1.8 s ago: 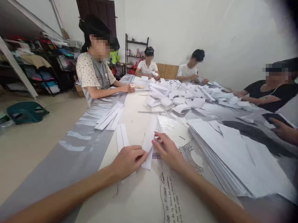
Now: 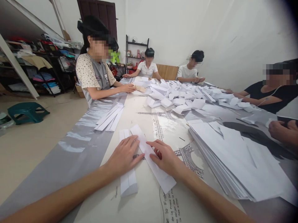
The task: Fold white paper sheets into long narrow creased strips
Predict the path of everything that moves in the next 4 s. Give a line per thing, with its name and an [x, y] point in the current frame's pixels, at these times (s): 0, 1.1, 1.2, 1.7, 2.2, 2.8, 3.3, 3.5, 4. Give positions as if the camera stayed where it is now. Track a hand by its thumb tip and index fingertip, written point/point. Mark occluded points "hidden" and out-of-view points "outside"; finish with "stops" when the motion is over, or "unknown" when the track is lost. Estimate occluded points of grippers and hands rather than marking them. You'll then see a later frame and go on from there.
left hand: [143, 154]/[141, 144] [141, 153]/[142, 145] [141, 152]/[142, 146] [140, 151]/[139, 149] [136, 147]/[140, 142] [135, 145]/[142, 141] [135, 144]/[141, 138] [135, 144]/[141, 135] [140, 150]/[143, 141]
right hand: [154, 155]/[146, 145] [145, 155]/[139, 148] [144, 158]/[138, 147] [141, 162]/[138, 146] [139, 162]/[139, 146] [145, 159]/[139, 146] stops

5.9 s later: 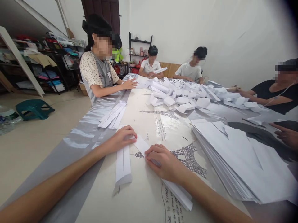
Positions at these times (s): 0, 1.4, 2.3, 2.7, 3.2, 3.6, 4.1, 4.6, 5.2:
white folded paper strip: [155, 160] [153, 162] [155, 166] [154, 166] [149, 157] [149, 157] [150, 157] [150, 157] [147, 151]
left hand: [137, 139]/[137, 140] [137, 137]/[136, 139] [140, 145]/[140, 148] [139, 144]/[141, 145] [142, 150]/[138, 136] [142, 151]/[140, 134] [142, 151]/[140, 135] [144, 151]/[139, 134] [150, 160]/[148, 142]
right hand: [149, 159]/[148, 164] [149, 160]/[139, 152] [146, 159]/[138, 151] [146, 154]/[138, 153] [147, 158]/[140, 149] [148, 159]/[140, 150] [150, 169]/[141, 150] [152, 175]/[143, 149] [147, 167]/[143, 139]

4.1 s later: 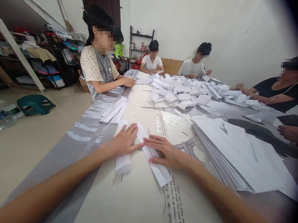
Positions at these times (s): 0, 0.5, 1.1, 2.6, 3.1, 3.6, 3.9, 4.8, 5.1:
white folded paper strip: [150, 151] [151, 150] [148, 145] stops
left hand: [143, 145]/[141, 129] [145, 144]/[141, 129] [151, 153]/[149, 136] [150, 154]/[148, 135] [151, 155]/[148, 135] [150, 155]/[148, 136] [150, 155]/[147, 136] [149, 155]/[145, 130] [149, 155]/[145, 131]
right hand: [150, 161]/[142, 143] [153, 166]/[144, 142] [148, 159]/[145, 133] [154, 166]/[145, 141] [155, 156]/[148, 157] [153, 148]/[144, 141] [153, 152]/[149, 154] [148, 143]/[146, 141] [145, 144]/[145, 139]

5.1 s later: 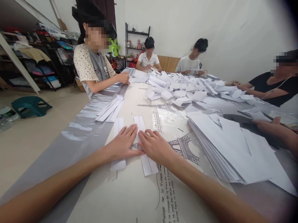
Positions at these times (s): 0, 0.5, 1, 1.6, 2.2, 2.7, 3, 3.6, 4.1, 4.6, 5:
left hand: [144, 152]/[141, 129] [144, 152]/[141, 128] [144, 152]/[143, 127] [146, 152]/[143, 126] [144, 152]/[141, 128] [144, 151]/[140, 128] [144, 151]/[140, 128] [144, 142]/[139, 131] [140, 137]/[140, 126] [140, 140]/[143, 129] [142, 143]/[141, 141]
right hand: [140, 142]/[140, 137] [143, 142]/[138, 135] [128, 140]/[132, 131] [127, 125]/[132, 122] [141, 139]/[137, 134] [151, 161]/[141, 154] [159, 183]/[147, 178] [143, 145]/[147, 136] [146, 143]/[156, 142] [153, 144]/[152, 146] [147, 145]/[148, 146]

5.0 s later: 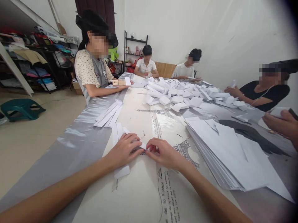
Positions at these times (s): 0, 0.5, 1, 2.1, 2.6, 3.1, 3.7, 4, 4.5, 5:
white folded paper strip: [148, 148] [148, 151] [150, 139] [157, 150] [155, 154] [154, 155] [153, 159] [150, 159] [149, 159] [148, 158]
left hand: [143, 150]/[142, 148] [139, 141]/[136, 145] [140, 144]/[138, 149] [149, 159]/[156, 156] [144, 153]/[148, 143] [143, 153]/[147, 141] [142, 152]/[147, 142] [140, 151]/[144, 144] [135, 144]/[141, 143] [135, 144]/[141, 144]
right hand: [148, 152]/[149, 153] [150, 150]/[152, 158] [163, 135]/[159, 136] [156, 137]/[149, 131] [152, 140]/[148, 133] [147, 143]/[145, 134] [144, 144]/[138, 134] [147, 140]/[138, 136] [143, 146]/[137, 138] [141, 147]/[137, 136]

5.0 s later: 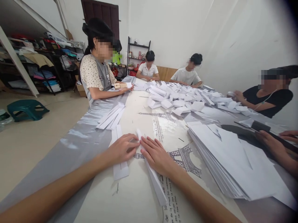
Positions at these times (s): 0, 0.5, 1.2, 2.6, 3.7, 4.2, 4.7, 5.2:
white folded paper strip: [149, 162] [149, 164] [148, 164] [145, 159] stops
left hand: [137, 147]/[142, 147] [138, 148]/[144, 138] [139, 149]/[144, 136] [137, 140]/[138, 133] [137, 143]/[139, 140] [143, 153]/[142, 138] [148, 159]/[140, 138] [147, 159]/[142, 138]
right hand: [142, 150]/[139, 139] [141, 152]/[138, 138] [141, 152]/[139, 139] [145, 155]/[137, 149] [145, 161]/[138, 157] [149, 168]/[143, 170] [160, 187]/[153, 185] [166, 196]/[156, 187]

